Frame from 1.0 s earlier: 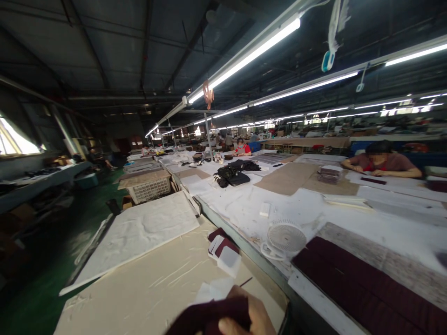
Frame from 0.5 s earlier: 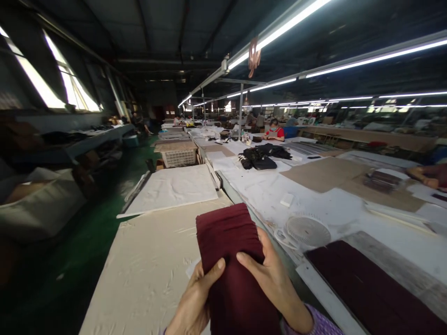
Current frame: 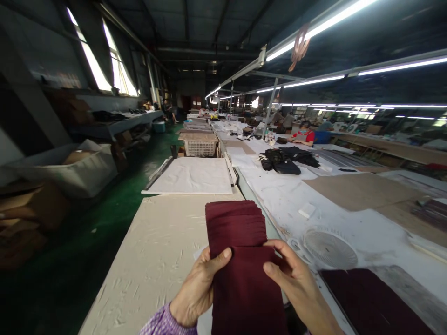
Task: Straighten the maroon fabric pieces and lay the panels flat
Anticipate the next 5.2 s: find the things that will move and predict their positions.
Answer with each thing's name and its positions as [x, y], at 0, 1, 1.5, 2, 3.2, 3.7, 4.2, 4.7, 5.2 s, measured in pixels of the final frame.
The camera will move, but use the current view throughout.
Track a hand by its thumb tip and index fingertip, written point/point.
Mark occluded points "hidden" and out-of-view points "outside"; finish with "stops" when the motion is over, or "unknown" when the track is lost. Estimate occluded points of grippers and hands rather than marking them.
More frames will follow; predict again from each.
stack of maroon fabric pieces: [242, 265] [236, 263] [234, 266] [235, 264] [233, 263] [220, 255] [229, 261] stops
left hand: [235, 250]/[240, 242] [230, 259]/[233, 246] [215, 237]/[229, 237] [214, 236]/[229, 234] [217, 240]/[226, 238] [204, 230]/[212, 227] [209, 235]/[221, 231] [221, 253]/[223, 240] [219, 253]/[220, 239]
right hand: [262, 259]/[261, 250] [252, 255]/[250, 246] [248, 256]/[246, 247] [251, 256]/[249, 250] [248, 249]/[248, 243] [266, 257]/[263, 251] [242, 248]/[242, 243] [244, 245]/[246, 231] [243, 249]/[245, 246]

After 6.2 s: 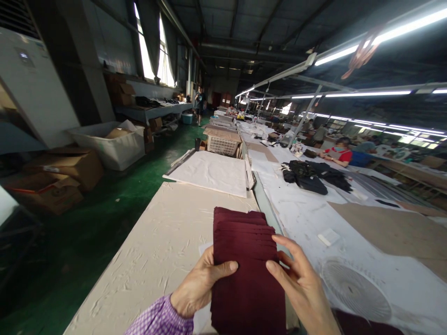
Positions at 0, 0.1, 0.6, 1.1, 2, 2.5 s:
stack of maroon fabric pieces: [247, 269] [247, 269] [244, 269] [244, 268] [242, 271] [238, 260]
left hand: [240, 266]/[243, 248] [240, 266]/[243, 248] [238, 267]/[242, 251] [240, 265]/[241, 248] [238, 271]/[242, 252] [238, 257]/[235, 251]
right hand: [270, 258]/[272, 241] [270, 261]/[270, 245] [264, 262]/[266, 247] [261, 260]/[258, 252] [262, 262]/[263, 244] [254, 272]/[255, 267]

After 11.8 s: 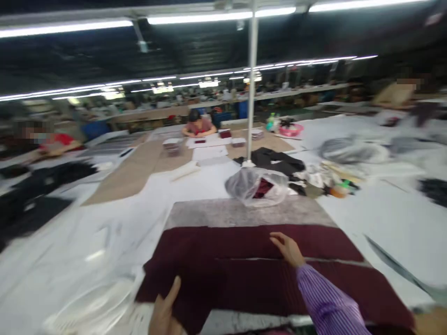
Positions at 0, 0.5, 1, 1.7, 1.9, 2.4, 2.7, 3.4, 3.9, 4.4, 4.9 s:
right hand: [268, 234]/[269, 234] outside unknown

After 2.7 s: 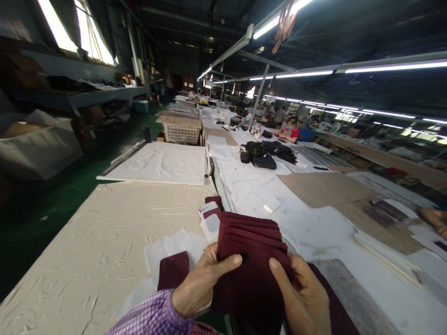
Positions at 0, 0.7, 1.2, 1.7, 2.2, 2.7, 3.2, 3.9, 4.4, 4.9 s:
stack of maroon fabric pieces: [250, 265] [250, 264] [250, 266] [242, 257] [248, 261] [249, 260] [247, 261] [248, 258] [284, 294] outside
left hand: [245, 256]/[247, 245] [227, 232]/[242, 229] [220, 229]/[237, 226] [218, 223]/[233, 219] [220, 228]/[236, 226] [215, 228]/[238, 227] [241, 255]/[243, 242] [243, 247]/[245, 239] [269, 277]/[271, 276] [302, 289]/[299, 278]
right hand: [270, 257]/[274, 265] [270, 257]/[268, 253] [275, 256]/[273, 251] [264, 262]/[262, 259] [262, 249]/[259, 240] [263, 245]/[262, 248] [260, 246]/[257, 242] [265, 251]/[264, 241] [303, 288]/[297, 287] outside

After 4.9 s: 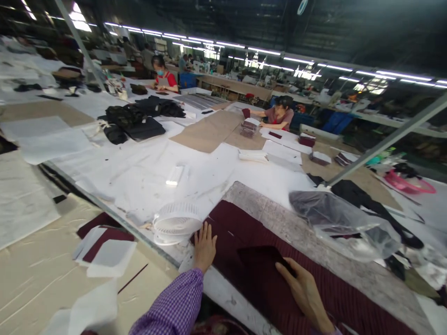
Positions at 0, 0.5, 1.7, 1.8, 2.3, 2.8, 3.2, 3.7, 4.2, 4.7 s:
stack of maroon fabric pieces: [269, 277] [255, 211] [243, 199] [241, 198] [240, 199] [242, 197] stops
left hand: [214, 236]/[212, 227] [215, 231]/[211, 219] stops
right hand: [274, 263]/[273, 262] [257, 202]/[258, 205] unknown

